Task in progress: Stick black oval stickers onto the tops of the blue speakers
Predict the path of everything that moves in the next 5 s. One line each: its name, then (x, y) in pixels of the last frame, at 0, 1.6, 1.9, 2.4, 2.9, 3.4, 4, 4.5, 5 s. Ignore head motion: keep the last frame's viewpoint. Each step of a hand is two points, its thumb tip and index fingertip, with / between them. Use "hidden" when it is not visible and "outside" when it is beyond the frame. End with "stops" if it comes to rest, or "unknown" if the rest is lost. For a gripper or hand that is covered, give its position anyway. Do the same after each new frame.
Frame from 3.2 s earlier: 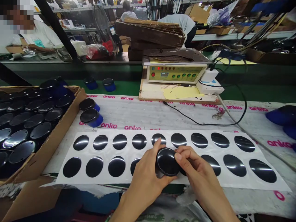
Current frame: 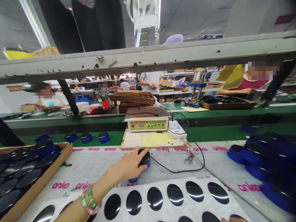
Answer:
blue speaker with black top: (134, 178) (134, 178) (134, 178) (133, 171) outside outside outside (124, 170) (109, 140)
black oval sticker: hidden outside outside outside outside outside outside (124, 168) (109, 137)
left hand: (144, 166)/(147, 149) (143, 217)/(153, 203) (138, 216)/(151, 199) (141, 178)/(135, 159) outside/(150, 193) outside/(153, 196) outside/(152, 196) (133, 178)/(133, 159) (139, 150)/(136, 139)

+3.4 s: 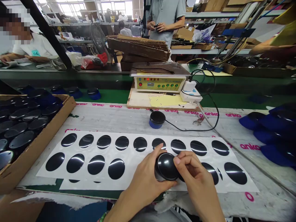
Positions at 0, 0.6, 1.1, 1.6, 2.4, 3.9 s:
blue speaker with black top: (166, 167) (166, 167) (139, 123) (115, 87) stops
blue speaker with black top: (157, 119) (157, 119) (157, 119) (157, 119) (179, 147) (175, 172)
black oval sticker: (167, 166) (167, 166) (139, 121) (115, 85) stops
black oval sticker: (186, 174) (186, 174) (186, 174) (188, 172) (204, 184) (177, 169)
left hand: (173, 184)/(162, 145) (173, 182)/(162, 145) (145, 131)/(146, 114) (150, 107)/(147, 97) (186, 160)/(183, 142) (183, 187)/(173, 155)

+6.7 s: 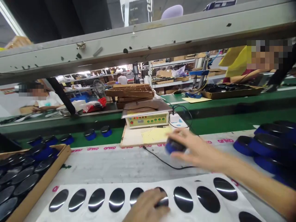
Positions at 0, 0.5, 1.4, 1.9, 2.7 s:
blue speaker with black top: (175, 146) (147, 168) outside outside (184, 215)
black charging cable: (185, 167) (207, 160) (226, 176) (225, 170) (224, 166)
left hand: (162, 214)/(166, 205) (157, 177)/(148, 156) outside/(164, 195) outside/(174, 193) outside
right hand: (171, 151)/(164, 135) (143, 148)/(146, 146) outside outside outside/(183, 213)

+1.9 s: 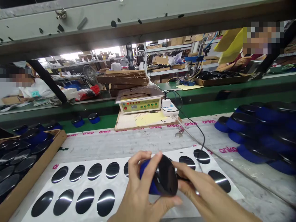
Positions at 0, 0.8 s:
blue speaker with black top: (159, 176) (166, 170)
left hand: (177, 198)/(158, 155) (164, 180)/(175, 183)
right hand: (177, 179)/(170, 178) (178, 186)/(167, 172)

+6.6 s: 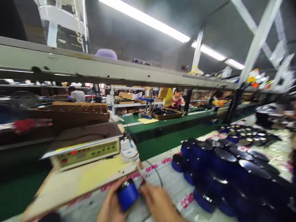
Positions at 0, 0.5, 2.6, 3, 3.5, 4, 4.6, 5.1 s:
blue speaker with black top: hidden (123, 214) (91, 211) outside stops
blue speaker with black top: (179, 162) (179, 162) (179, 162) (179, 162) (176, 162) outside (112, 221) outside
black charging cable: (158, 174) (161, 189) hidden (165, 188) (177, 198) (171, 209) (161, 208) (163, 203)
right hand: (143, 185)/(145, 189) outside unknown

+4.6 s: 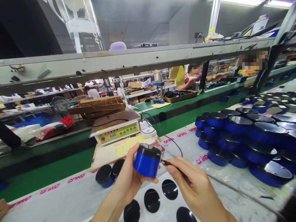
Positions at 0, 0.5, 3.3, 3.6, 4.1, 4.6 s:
blue speaker with black top: (148, 160) (150, 161) hidden (131, 158) stops
blue speaker with black top: hidden hidden (176, 119) (157, 160) (141, 170) (153, 176)
black charging cable: (179, 148) (180, 147) hidden (185, 143) (178, 151) (174, 151)
left hand: (141, 144)/(155, 149) (156, 155)/(153, 147) (184, 124)/(176, 111) (153, 162)/(155, 147) (132, 155)/(144, 151) (170, 197)/(151, 156)
right hand: (170, 168)/(162, 165) (171, 166)/(167, 171) unknown

